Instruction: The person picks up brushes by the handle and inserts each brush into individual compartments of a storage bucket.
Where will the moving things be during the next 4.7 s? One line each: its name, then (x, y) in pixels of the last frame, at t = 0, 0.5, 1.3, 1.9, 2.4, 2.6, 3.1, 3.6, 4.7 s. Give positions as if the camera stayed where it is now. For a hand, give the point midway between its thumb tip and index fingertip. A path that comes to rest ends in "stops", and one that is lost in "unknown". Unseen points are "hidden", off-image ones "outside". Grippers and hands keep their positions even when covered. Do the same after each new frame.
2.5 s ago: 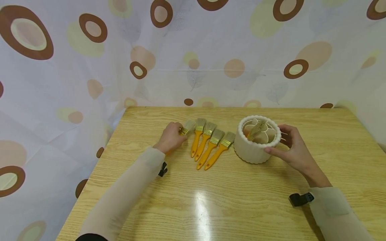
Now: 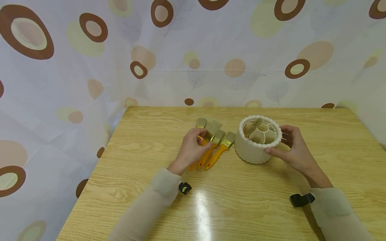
orange-handled paintbrush: (204, 143) (211, 145) (219, 145) (225, 145) (229, 143) (232, 143) (236, 139) (242, 133) (246, 118)
left hand: (214, 137) (220, 139) (226, 139) (231, 140) (236, 139) (239, 138) (243, 134) (247, 128) (251, 112)

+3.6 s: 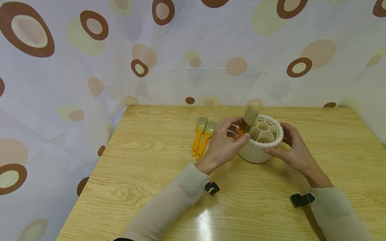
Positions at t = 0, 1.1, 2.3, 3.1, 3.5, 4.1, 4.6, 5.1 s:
orange-handled paintbrush: (243, 132) (248, 117) (249, 108) (245, 118) (244, 122) (245, 124) (246, 126) (247, 127)
left hand: (249, 127) (252, 111) (252, 102) (247, 113) (247, 117) (248, 120) (248, 123) (249, 125)

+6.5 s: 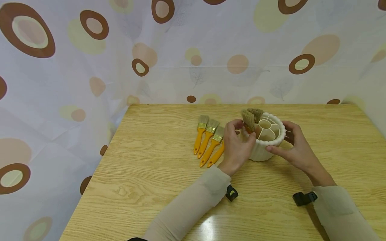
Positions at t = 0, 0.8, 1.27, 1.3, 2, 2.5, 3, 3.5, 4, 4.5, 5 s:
left hand: (251, 128) (248, 128) (243, 129) (243, 129) (234, 130) (230, 131) (225, 132) (222, 131) (219, 132) (214, 133) (211, 133)

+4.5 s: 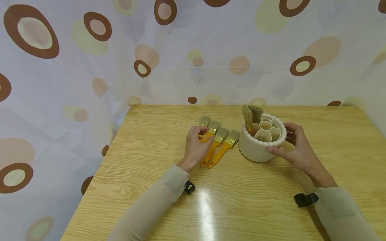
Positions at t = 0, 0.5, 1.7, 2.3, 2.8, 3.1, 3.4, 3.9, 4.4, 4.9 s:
left hand: (215, 133) (212, 133) (207, 134) (206, 133) (206, 133) (207, 132) (207, 132) (206, 132) stops

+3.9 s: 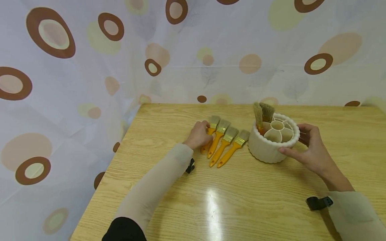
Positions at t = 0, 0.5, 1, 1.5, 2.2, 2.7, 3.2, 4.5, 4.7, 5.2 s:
orange-handled paintbrush: (209, 133) (209, 133) (208, 133) (206, 134) (205, 134) (204, 134) stops

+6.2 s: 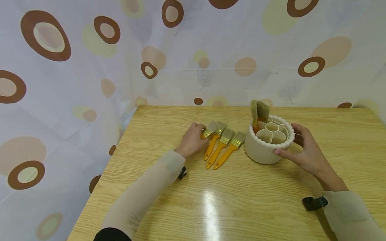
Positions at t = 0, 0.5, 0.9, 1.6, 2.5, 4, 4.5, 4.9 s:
orange-handled paintbrush: (202, 137) (204, 138) (206, 139) (209, 140) (213, 143) (226, 143) (231, 144) (236, 142)
left hand: (210, 133) (212, 133) (214, 134) (217, 136) (221, 138) (234, 138) (240, 138) (244, 135)

